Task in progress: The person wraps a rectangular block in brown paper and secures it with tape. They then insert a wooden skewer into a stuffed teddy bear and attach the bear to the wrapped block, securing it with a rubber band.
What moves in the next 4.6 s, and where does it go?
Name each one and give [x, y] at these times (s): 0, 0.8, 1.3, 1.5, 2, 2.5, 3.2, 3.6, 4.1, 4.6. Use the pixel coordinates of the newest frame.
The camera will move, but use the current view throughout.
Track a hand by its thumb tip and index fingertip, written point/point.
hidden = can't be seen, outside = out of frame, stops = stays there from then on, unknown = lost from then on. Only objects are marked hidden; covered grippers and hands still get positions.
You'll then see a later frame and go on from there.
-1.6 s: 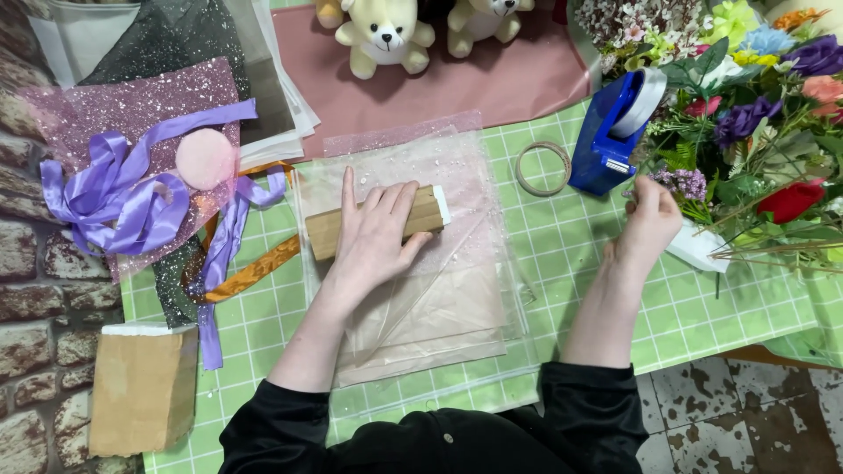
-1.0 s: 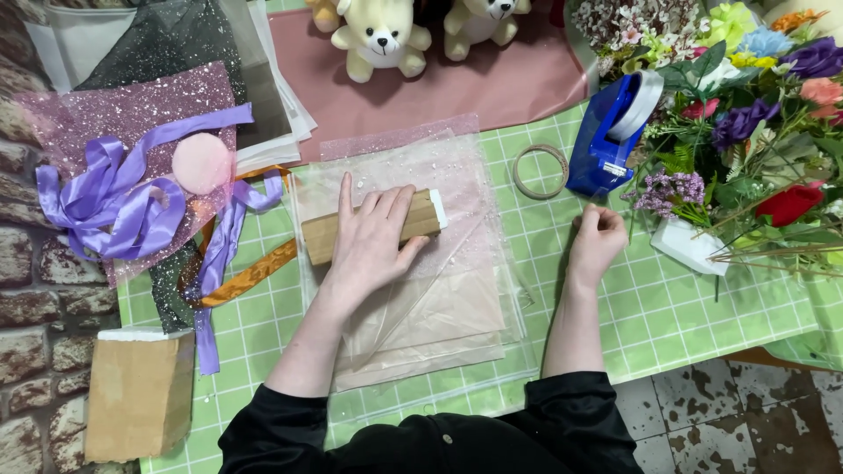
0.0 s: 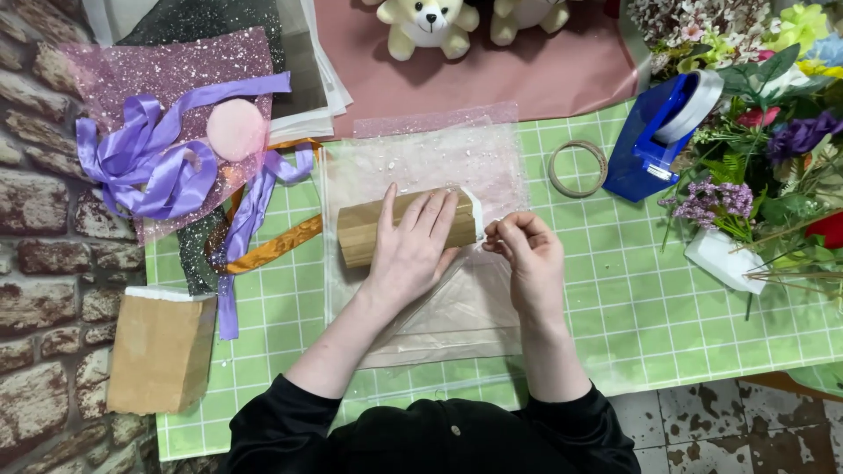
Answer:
white foam block wrapped in brown paper: [410, 226] [408, 228] [409, 228] [408, 227] [407, 223] [405, 217] [403, 209] stops
left hand: [454, 251]/[455, 195] [451, 252]/[456, 196] [452, 251]/[471, 198] [451, 250]/[470, 199] [453, 243]/[460, 189] [453, 237]/[457, 183] [453, 228]/[453, 172] [452, 227]/[453, 173] [456, 228]/[456, 172] [461, 228]/[455, 173]
right hand: [502, 221]/[503, 223] [478, 235]/[479, 240] [478, 239]/[480, 244] [478, 239]/[480, 244] [476, 237]/[478, 238] [471, 231]/[472, 233] [465, 233]/[469, 229] [465, 227]/[479, 222] [471, 222]/[480, 220] [471, 221]/[480, 221]

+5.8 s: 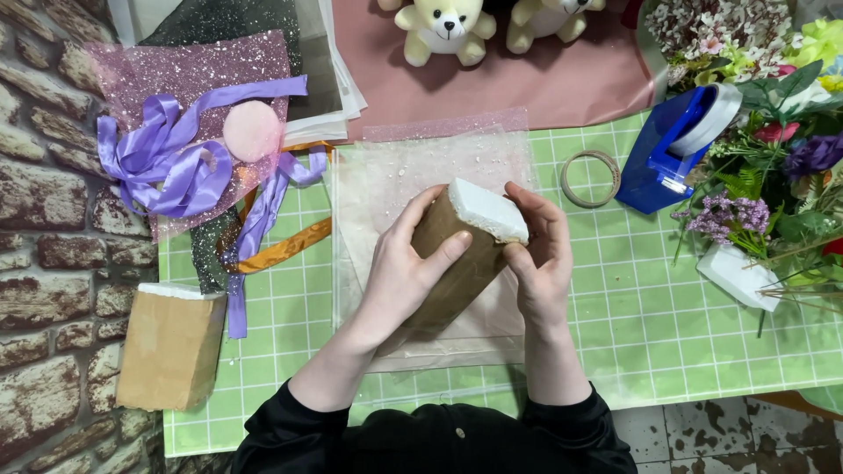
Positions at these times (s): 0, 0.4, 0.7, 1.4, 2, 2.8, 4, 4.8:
white foam block wrapped in brown paper: [456, 261] [434, 238] [435, 226] stops
left hand: [474, 236]/[445, 185] [482, 220]/[461, 164] [476, 256]/[475, 193] [473, 246]/[483, 202] [473, 245]/[483, 202] [474, 244]/[482, 200] [470, 251]/[467, 195] [473, 250]/[479, 187]
right hand: [500, 240]/[525, 194] [495, 217]/[499, 196] [497, 209]/[495, 200] [667, 196]/[674, 188] [695, 171]/[693, 179] [629, 223]/[627, 227] [497, 222]/[504, 226] [494, 218]/[498, 220]

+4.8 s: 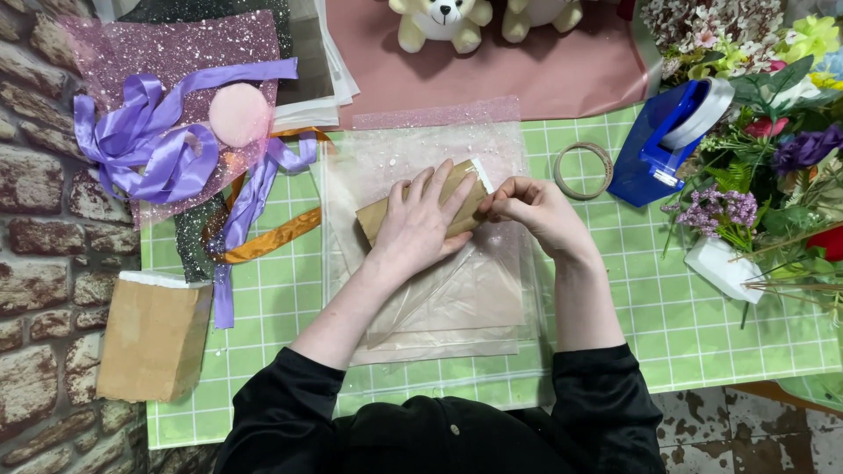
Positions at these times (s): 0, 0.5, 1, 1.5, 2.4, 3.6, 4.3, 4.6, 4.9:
white foam block wrapped in brown paper: [424, 212] [426, 210] [428, 208] [432, 207] [433, 204] [458, 191] [458, 185] stops
left hand: [466, 240]/[474, 176] [465, 236]/[475, 178] [465, 235]/[473, 178] [465, 234]/[472, 177] [465, 234]/[473, 176] [459, 233]/[424, 129] [459, 215]/[411, 157] [455, 214]/[407, 166] [442, 213]/[404, 170]
right hand: [489, 207]/[493, 209] [493, 211]/[499, 215] [495, 217]/[498, 222] [490, 218]/[491, 221] [486, 222]/[495, 218] [464, 236]/[491, 175] [454, 224]/[475, 171] [487, 207]/[508, 161] [765, 237]/[780, 238]

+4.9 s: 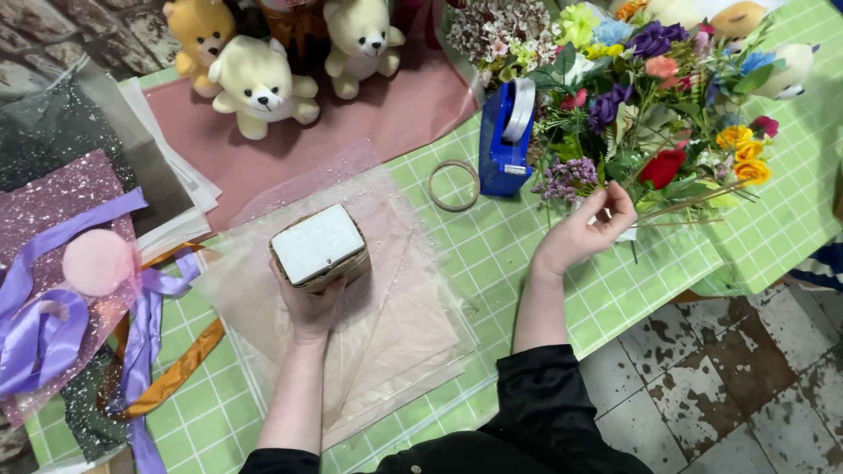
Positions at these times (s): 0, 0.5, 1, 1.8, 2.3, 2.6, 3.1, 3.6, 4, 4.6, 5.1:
white foam block wrapped in brown paper: [320, 252] [323, 252] [317, 254] [265, 284] stops
cream teddy bear: [262, 91] [262, 91] [262, 91] [259, 81] [157, 109] [145, 246] [290, 273] [282, 269] [249, 279] [228, 264] [232, 265]
wooden skewer: hidden hidden [660, 211] [472, 220] [479, 225] [460, 239] [403, 225] [388, 309] [372, 313] [341, 323] [344, 330]
left hand: [342, 272]/[289, 248] [341, 271]/[288, 246] [345, 273]/[289, 237] [294, 100]/[240, 47] [153, 136]/[62, 123] [55, 314]/outside [186, 372]/[140, 284] [220, 320]/[225, 267] [227, 344]/[189, 284] [213, 323]/[177, 279] [220, 329]/[184, 285]
right hand: [602, 191]/[611, 188] [602, 201]/[611, 190] [633, 207]/[622, 197] [493, 201]/[480, 197] [491, 200]/[483, 203] [460, 197]/[451, 187] [372, 308]/[377, 242] [373, 340]/[360, 314] [383, 330]/[385, 313] [372, 332]/[362, 324] [381, 333]/[368, 324]

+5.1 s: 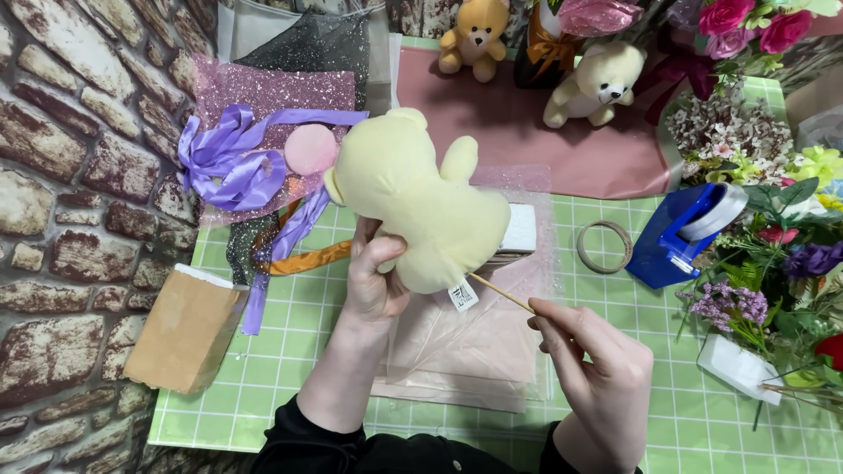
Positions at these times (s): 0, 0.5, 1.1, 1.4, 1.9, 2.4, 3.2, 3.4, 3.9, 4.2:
cream teddy bear: [420, 203] [423, 204] [426, 223] [444, 230] [463, 243] [482, 260] [482, 249] [483, 249] [473, 243] [473, 243]
wooden skewer: [511, 299] [512, 302] [519, 303] [526, 308] [542, 308] hidden hidden hidden [556, 305] [548, 301]
left hand: [400, 243]/[391, 196] [402, 244]/[396, 194] [416, 267]/[398, 217] [433, 279]/[417, 228] [464, 293]/[463, 259] [478, 313]/[483, 280] [484, 302]/[485, 268] [485, 299]/[473, 241] [473, 296]/[473, 264] [470, 295]/[471, 258]
right hand: [541, 320]/[535, 306] [540, 323]/[533, 311] [550, 326]/[541, 307] [544, 322]/[540, 308] [554, 315]/[543, 299] [549, 322]/[537, 326] [554, 301]/[551, 304] [551, 296]/[549, 296] [555, 303]/[552, 299] [555, 301]/[543, 305]

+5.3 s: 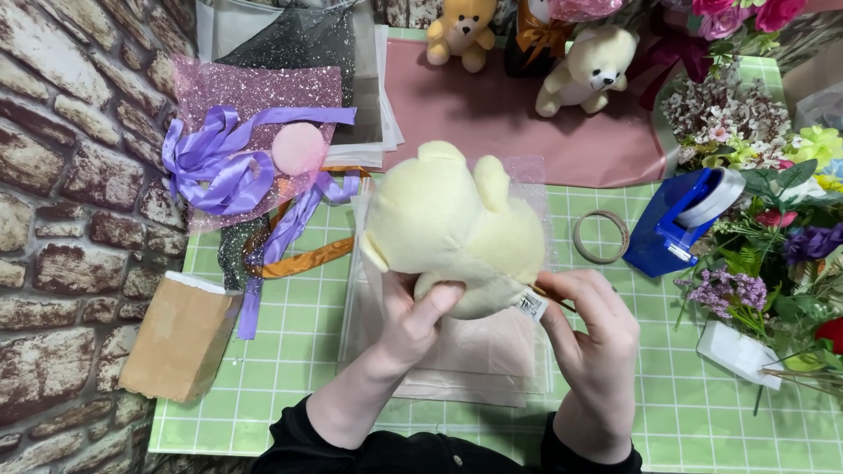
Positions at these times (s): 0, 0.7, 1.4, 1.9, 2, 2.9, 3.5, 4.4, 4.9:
cream teddy bear: [457, 234] [448, 234] [476, 238] [713, 209] [724, 173] [549, 123] [568, 133] [547, 147] [546, 147]
wooden skewer: [544, 294] [536, 276] hidden hidden hidden hidden hidden hidden hidden
left hand: [457, 284]/[440, 234] [457, 287]/[434, 236] [512, 335]/[390, 249] [476, 263]/[471, 205] [477, 250]/[467, 192] [491, 246]/[480, 204] [493, 246]/[483, 200] [475, 221]/[468, 182] [470, 218]/[469, 179]
right hand: [539, 295]/[539, 280] [550, 279]/[542, 269] [486, 337]/[555, 269] [644, 265]/[729, 216] [650, 242]/[712, 189] [518, 183]/[558, 135] [524, 187]/[557, 151] [519, 196]/[561, 165] [513, 195]/[560, 164]

